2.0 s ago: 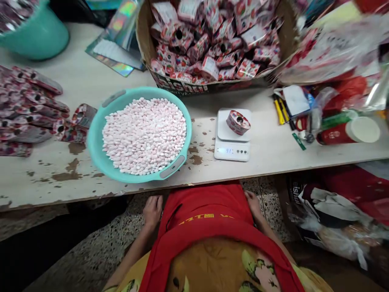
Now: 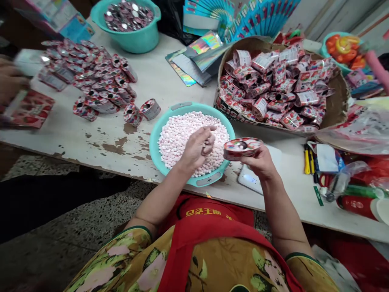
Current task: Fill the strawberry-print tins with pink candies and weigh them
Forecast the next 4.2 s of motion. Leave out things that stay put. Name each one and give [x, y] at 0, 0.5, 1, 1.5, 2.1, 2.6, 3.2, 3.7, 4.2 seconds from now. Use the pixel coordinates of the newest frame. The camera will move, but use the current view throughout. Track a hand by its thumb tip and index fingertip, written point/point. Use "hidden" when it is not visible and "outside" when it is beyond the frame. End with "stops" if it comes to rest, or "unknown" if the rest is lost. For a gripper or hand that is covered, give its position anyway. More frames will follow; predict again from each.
strawberry-print tin: [242, 148] [270, 161] stops
left hand: [213, 127]/[212, 129] [203, 125]/[202, 128] [197, 132]/[204, 129] [202, 133]/[206, 129] [270, 158]/[272, 162] [274, 156]/[280, 159] [273, 157]/[274, 154] [271, 160]/[272, 159] [270, 146]/[270, 147]
right hand: [238, 159]/[239, 143] [269, 163]/[281, 156] [287, 175]/[290, 173] [288, 178]/[289, 177] [290, 182]/[291, 179] [296, 188]/[296, 185] [293, 188]/[294, 186] stops

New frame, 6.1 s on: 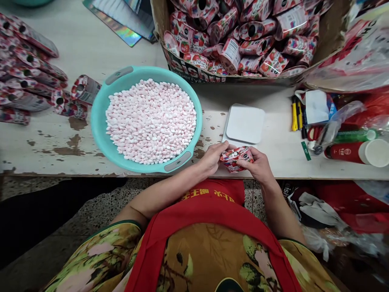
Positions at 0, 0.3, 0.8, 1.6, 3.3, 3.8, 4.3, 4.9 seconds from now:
strawberry-print tin: [236, 158] [250, 148] [68, 24] [104, 73] stops
strawberry-print tin: hidden hidden hidden [234, 37] [158, 100] [164, 94] [171, 97] [177, 95]
handful of pink candies: hidden hidden hidden hidden [134, 87] [143, 91] [147, 86] hidden
left hand: [232, 140]/[235, 149] [237, 156]/[241, 146] [79, 42]/[76, 44] [158, 105]/[156, 104] [81, 23]/[124, 53] [88, 1]/[130, 56] outside/[139, 47] outside/[158, 46]
right hand: [234, 163]/[238, 155] [242, 155]/[252, 143] [235, 51]/[241, 43] [220, 44]/[238, 29] [145, 112]/[144, 98] [153, 106]/[153, 93] [159, 105]/[160, 93] [160, 104]/[165, 93]

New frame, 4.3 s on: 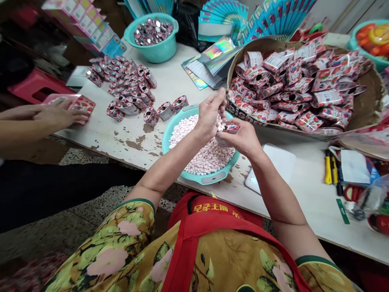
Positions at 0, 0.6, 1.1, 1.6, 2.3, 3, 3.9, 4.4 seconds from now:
strawberry-print tin: [229, 131] [233, 131] [261, 147] [280, 158] stops
strawberry-print tin: hidden hidden hidden hidden hidden [218, 133] [225, 130] [230, 132]
handful of pink candies: hidden hidden hidden hidden [194, 127] [209, 122] [216, 124] hidden
left hand: [224, 78]/[224, 103] [236, 82]/[238, 106] [221, 115]/[219, 122] [220, 136]/[215, 136] [195, 111]/[199, 116] [204, 89]/[210, 104] [225, 88]/[221, 101] [238, 91]/[234, 103]
right hand: [219, 134]/[220, 126] [221, 134]/[224, 127] [252, 148]/[259, 138] [319, 115]/[344, 105] [337, 85]/[352, 75] [205, 135]/[210, 123] [210, 136]/[222, 117] [218, 137]/[229, 118]

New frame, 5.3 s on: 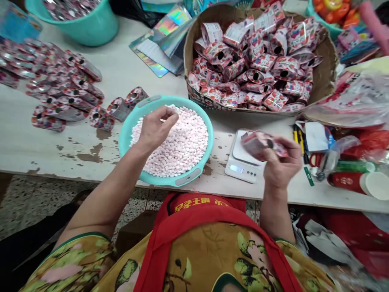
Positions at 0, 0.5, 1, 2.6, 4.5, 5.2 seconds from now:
strawberry-print tin: [263, 146] [285, 160] [236, 132] [289, 165] [266, 146] [266, 146]
left hand: [178, 112]/[176, 117] [194, 118]/[191, 121] [193, 105]/[207, 116] [192, 125]/[190, 125] [176, 100]/[172, 103] [263, 142]/[267, 146]
right hand: [261, 148]/[276, 139] [267, 155]/[289, 148] [236, 130]/[237, 124] [284, 164]/[296, 162] [282, 147]/[287, 143] [285, 154]/[289, 151]

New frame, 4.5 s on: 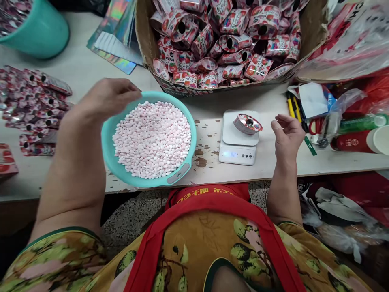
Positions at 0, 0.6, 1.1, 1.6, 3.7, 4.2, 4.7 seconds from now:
strawberry-print tin: [247, 124] [247, 124] [247, 124] [247, 124] [247, 124] [88, 155] [94, 157]
left hand: [143, 97]/[141, 101] [250, 121]/[256, 125] [158, 134]/[161, 131] [155, 133]/[151, 132] [125, 139]/[130, 137] [91, 157]/[96, 156] [139, 134]/[134, 124]
right hand: [272, 122]/[278, 117] [276, 129]/[281, 125] [278, 130]/[284, 123] [281, 134]/[286, 129] unknown

